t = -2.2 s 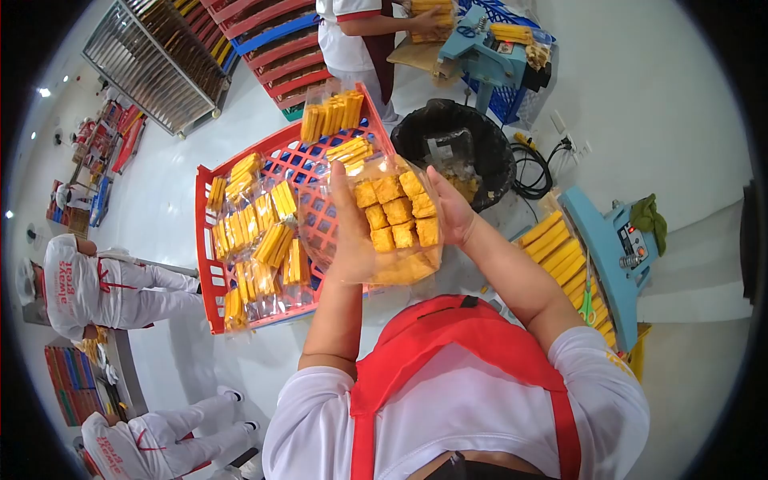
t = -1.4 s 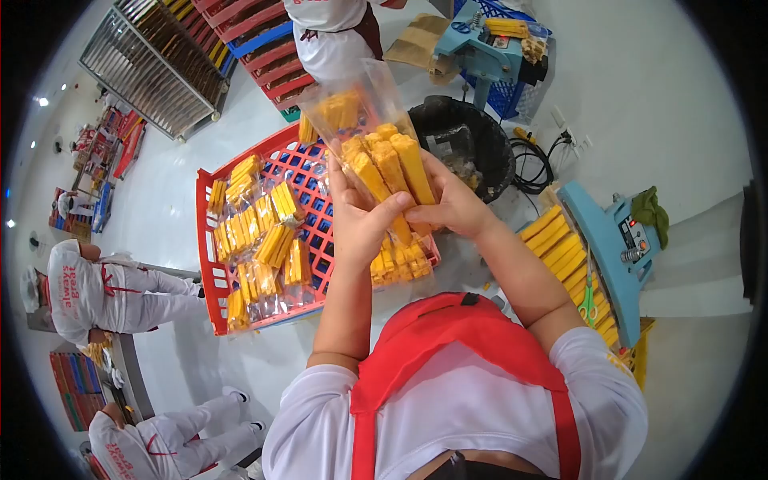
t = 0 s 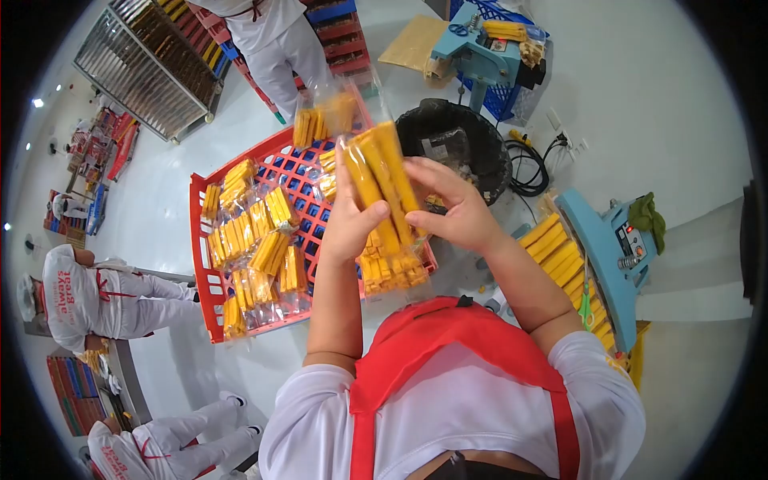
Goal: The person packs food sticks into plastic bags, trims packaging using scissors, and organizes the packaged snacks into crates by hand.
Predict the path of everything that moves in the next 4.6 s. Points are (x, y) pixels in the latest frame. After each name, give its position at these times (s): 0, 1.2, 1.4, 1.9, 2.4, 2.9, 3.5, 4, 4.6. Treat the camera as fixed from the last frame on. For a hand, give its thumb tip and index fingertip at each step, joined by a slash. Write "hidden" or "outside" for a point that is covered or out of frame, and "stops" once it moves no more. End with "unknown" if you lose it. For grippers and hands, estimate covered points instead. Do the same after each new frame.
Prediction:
clear bag of yellow sticks: (383, 186) (402, 204) (395, 213) (368, 207) (316, 284) (347, 284) (409, 301) hidden hidden
green scissors: (586, 307) (586, 307) (586, 307) (586, 307) (586, 307) (586, 307) (623, 305) (653, 264) (639, 275)
bunch of sealed snack packs: (564, 266) (564, 266) (564, 266) (564, 266) (564, 266) (564, 266) (564, 266) (564, 266) (575, 300)
left hand: (387, 196)/(353, 142) (415, 228)/(350, 153) (398, 231)/(357, 153) (367, 230)/(360, 191) (319, 294)/(315, 267) (327, 284)/(333, 268) (467, 213)/(474, 209) (580, 241)/(580, 229) (577, 245)/(574, 234)
right hand: (418, 212)/(410, 161) (414, 212)/(408, 128) (411, 226)/(411, 130) (380, 242)/(394, 161) (348, 310)/(328, 266) (473, 266)/(475, 264) (640, 287)/(642, 287) (656, 260)/(661, 259) (574, 259)/(579, 257)

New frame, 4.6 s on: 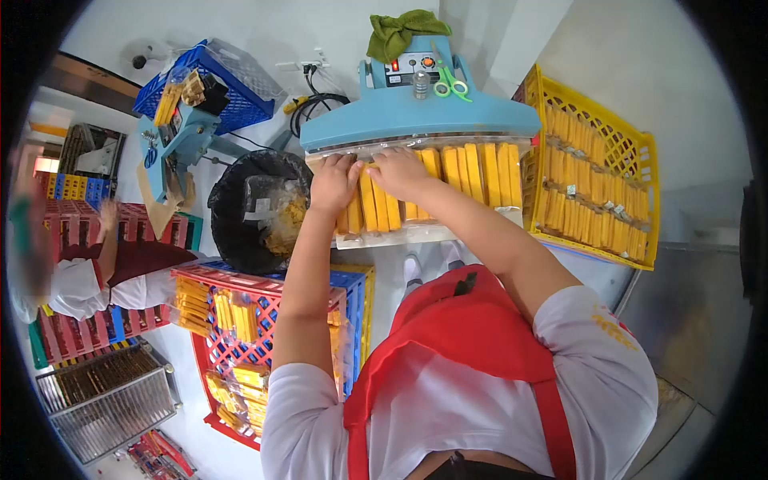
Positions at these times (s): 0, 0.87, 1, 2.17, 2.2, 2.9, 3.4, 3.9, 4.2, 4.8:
bunch of sealed snack packs: (426, 186) (417, 191) (417, 190) (414, 192) (412, 192) (404, 197) (423, 206) (587, 235) (614, 225) (626, 154)
left hand: (359, 164)/(351, 157) (342, 201)/(331, 186) (341, 201)/(330, 186) (346, 180)/(352, 174) (343, 179)/(355, 173) (348, 179)/(372, 174) (353, 186)/(378, 176) (584, 214)/(581, 205) (614, 204)/(609, 203) (628, 138)/(626, 138)

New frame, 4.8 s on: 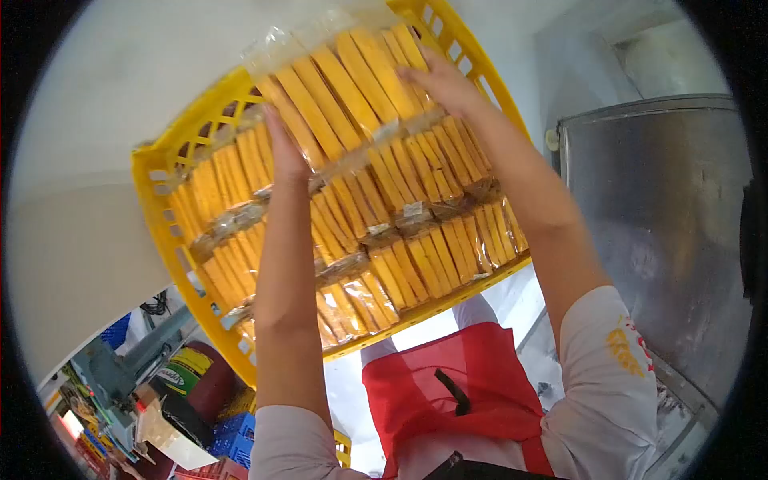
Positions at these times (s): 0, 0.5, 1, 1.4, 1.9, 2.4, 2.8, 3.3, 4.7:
bunch of sealed snack packs: (346, 92) (349, 104) (363, 79) (400, 81) (395, 82) (363, 109) stops
left hand: (263, 106)/(290, 86) (311, 101)/(302, 94) (357, 101)/(336, 81) (441, 72)/(420, 53) (384, 102)/(359, 77) (303, 112)/(270, 97) unknown
right hand: (399, 72)/(399, 52) (389, 91)/(398, 88) (390, 81)/(386, 43) (449, 63)/(446, 39) (441, 62)/(440, 42) (439, 86)/(440, 66) (278, 196)/(277, 163) (396, 276)/(404, 269) outside/(236, 471)

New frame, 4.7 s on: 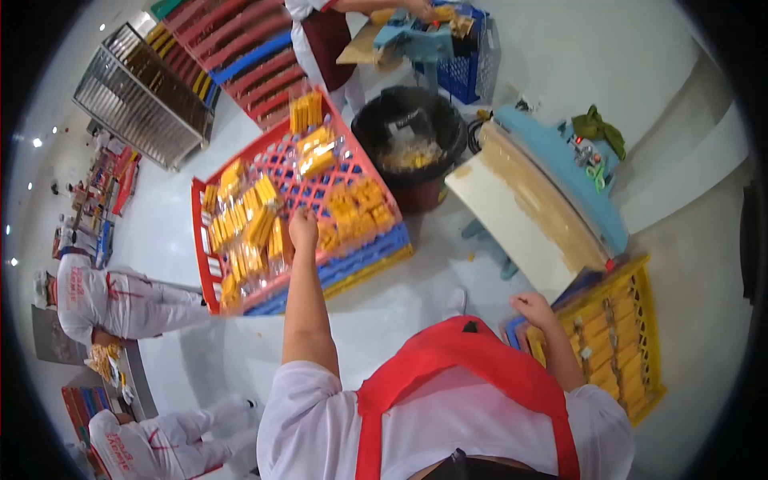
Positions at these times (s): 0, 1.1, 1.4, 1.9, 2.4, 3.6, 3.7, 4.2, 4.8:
clear bag of yellow sticks: (340, 202) (330, 178) (353, 133) (464, 104) (459, 95) (502, 157) (504, 165) (505, 185) (506, 199)
left hand: (312, 212)/(309, 210) (310, 164)/(315, 161) (326, 113)/(337, 116) outside (452, 76)/(429, 47) (500, 143)/(498, 130) (502, 150)/(502, 136) (503, 153)/(506, 151) (514, 154)/(510, 150)
right hand: (512, 303)/(513, 303) (481, 188)/(479, 183) (453, 139)/(446, 140) (505, 127)/(473, 114) (505, 119)/(489, 105) (507, 158)/(524, 139) (514, 163)/(527, 148) (526, 167)/(525, 164) (534, 169)/(541, 162)

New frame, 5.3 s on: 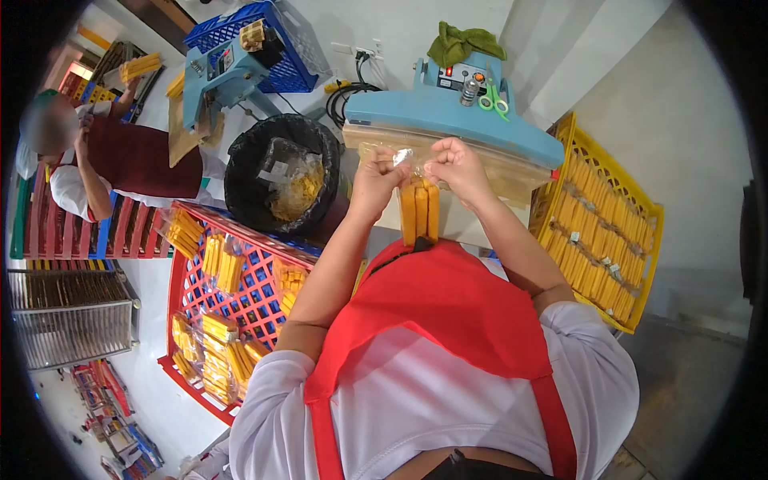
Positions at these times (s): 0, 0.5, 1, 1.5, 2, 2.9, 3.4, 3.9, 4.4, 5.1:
clear bag of yellow sticks: (419, 209) (419, 202) (389, 148) (370, 151) (368, 178) (396, 153) (410, 177) (415, 200) (422, 211) (425, 205)
left hand: (406, 171)/(401, 156) (406, 185)/(381, 147) (395, 167)/(366, 110) (377, 157)/(362, 104) (380, 185)/(362, 114) (402, 171)/(362, 128) (384, 159)/(388, 158) (397, 181)/(398, 179) (413, 167)/(420, 164) (416, 175)/(416, 168)
right hand: (429, 165)/(432, 148) (432, 163)/(434, 145) (434, 156)/(438, 129) (417, 161)/(412, 147) (460, 90)/(469, 60) (413, 162)/(412, 141) (419, 155)/(416, 155) (428, 179)/(426, 175) (431, 158)/(438, 155) (437, 166)/(435, 170)

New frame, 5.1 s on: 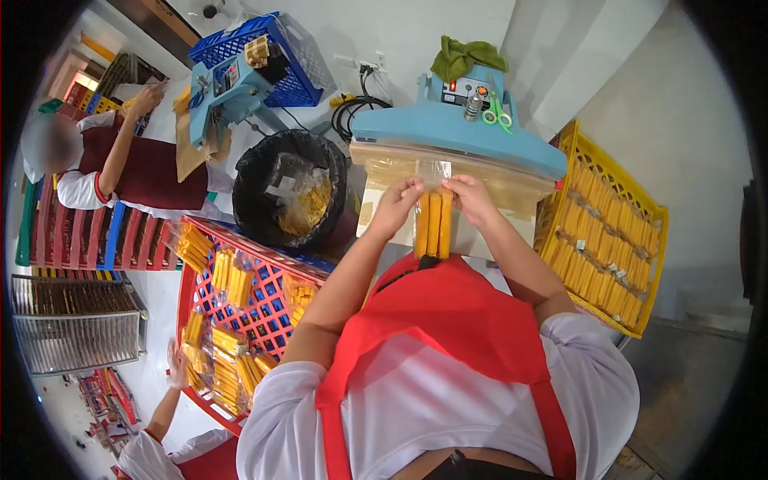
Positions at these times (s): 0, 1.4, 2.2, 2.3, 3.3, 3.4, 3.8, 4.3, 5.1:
clear bag of yellow sticks: (433, 222) (378, 181) stops
clear bag of yellow sticks: hidden (294, 286) (294, 286) (286, 283) (315, 181) (331, 187) (392, 172) (441, 178) (459, 217)
left hand: (423, 192)/(423, 185) (377, 204)/(360, 183) (291, 304)/(285, 294) (266, 291)/(268, 288) (256, 212)/(256, 149) (285, 199)/(275, 146) (347, 150)/(376, 140) (428, 173)/(432, 149) (463, 181)/(462, 168)
right hand: (443, 182)/(442, 185) (382, 173)/(386, 160) (378, 197)/(374, 188) (349, 218)/(344, 210) (349, 205)/(331, 160) (355, 201)/(335, 149) (384, 125)/(365, 136) (461, 168)/(447, 151) (477, 187)/(477, 183)

